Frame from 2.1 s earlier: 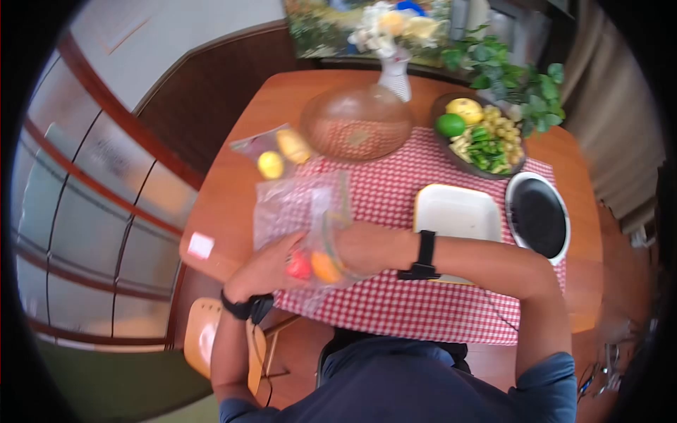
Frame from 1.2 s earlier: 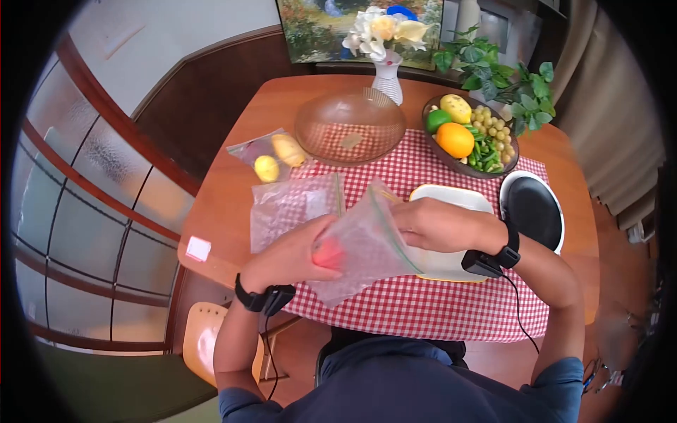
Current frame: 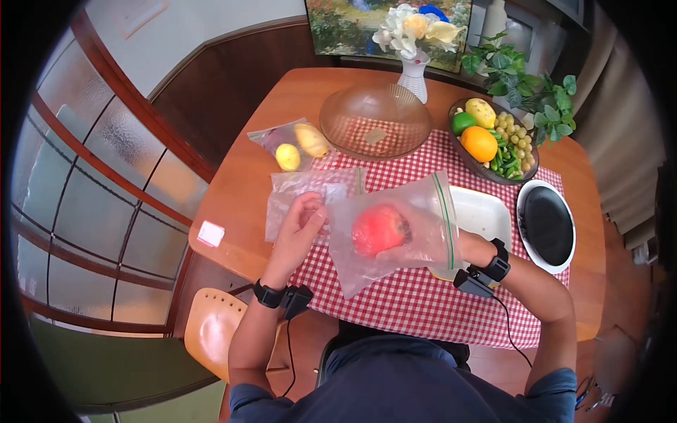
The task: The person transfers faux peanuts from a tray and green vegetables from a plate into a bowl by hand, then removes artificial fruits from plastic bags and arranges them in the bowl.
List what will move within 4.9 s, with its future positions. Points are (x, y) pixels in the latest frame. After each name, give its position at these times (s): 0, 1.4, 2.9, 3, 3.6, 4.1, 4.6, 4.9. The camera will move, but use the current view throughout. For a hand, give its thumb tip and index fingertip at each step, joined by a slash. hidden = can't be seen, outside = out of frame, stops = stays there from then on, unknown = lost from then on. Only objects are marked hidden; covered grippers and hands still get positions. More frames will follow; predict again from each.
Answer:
bright red pomegranate: (380, 231) (517, 145) stops
yellow lemon: (288, 157) (288, 157) (288, 157) (288, 157) (288, 157) (288, 157) (288, 157) (273, 144)
tan-yellow oblong fruit: (311, 140) (311, 140) (311, 140) (311, 140) (311, 140) (311, 140) (311, 140) (297, 129)
dark red apple: (277, 141) (277, 141) (277, 141) (277, 141) (277, 141) (277, 141) (277, 141) (285, 158)
clear zip bag: (394, 233) (325, 220) (311, 217) (312, 216) (315, 212) stops
left hand: (322, 212)/(322, 198) (289, 204)/(284, 188) (272, 194)/(273, 184) (267, 189)/(267, 180) (277, 214)/(276, 195) (284, 242)/(293, 215) (308, 156)/(296, 156) (262, 108)/(260, 115)
right hand: (382, 258)/(374, 210) (368, 256)/(359, 231) (366, 239)/(349, 210) (367, 239)/(351, 210) (357, 223)/(357, 202) (359, 233)/(351, 220) (350, 248)/(337, 232) (350, 250)/(338, 233)

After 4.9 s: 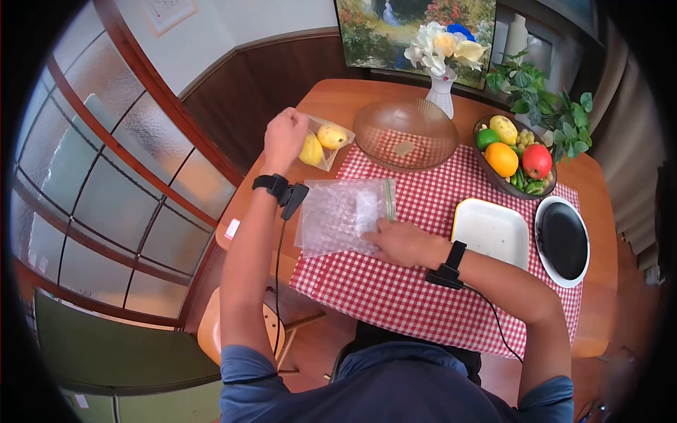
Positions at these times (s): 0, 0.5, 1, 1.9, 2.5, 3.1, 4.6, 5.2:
yellow lemon: (310, 149) (378, 250) (397, 233) (527, 179) stops
tan-yellow oblong fruit: (332, 136) hidden hidden (420, 253) (426, 242) (518, 140) (524, 147) (524, 147)
dark red apple: (319, 163) (340, 198) (371, 248) (388, 270) (387, 261) (392, 260) (430, 258) (486, 221)
clear zip bag: (320, 143) (382, 238) (394, 237) (411, 258) (419, 254) (421, 250) (446, 258) (400, 208)
left hand: (302, 114)/(299, 121) (387, 207)/(377, 212) (397, 204)/(390, 212) (416, 235)/(411, 234) (393, 280)/(390, 240) (391, 279)/(387, 236) (417, 284)/(420, 231) (357, 203)/(350, 190)
right hand: (377, 254)/(367, 238) (392, 233)/(388, 220) (404, 261)/(399, 222) (437, 255)/(426, 239) (441, 256)/(428, 234) (524, 158)/(529, 134) (433, 290)/(433, 236) (485, 249)/(482, 198)

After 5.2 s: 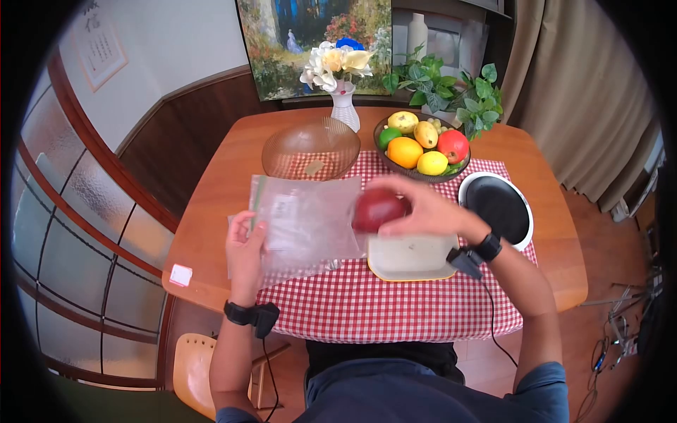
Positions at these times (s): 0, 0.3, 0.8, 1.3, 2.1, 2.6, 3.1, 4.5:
dark red apple: (378, 209) (394, 110) (402, 118) stops
clear zip bag: (305, 220) (290, 235) (347, 223) (423, 225) (391, 216) (299, 232) (285, 241) (306, 214)
left hand: (262, 223)/(255, 213) (249, 233)/(244, 220) (296, 219)/(288, 199) (357, 211)/(353, 189) (327, 196)/(331, 206) (251, 223)/(251, 222) (286, 277)/(296, 246) (431, 199)/(433, 187)
right hand: (383, 235)/(369, 189) (399, 129)/(397, 91) (386, 170)/(380, 139) (439, 205)/(436, 205) (431, 235)/(431, 204) (431, 234)/(426, 220) (427, 242)/(420, 233) (436, 240)/(425, 239)

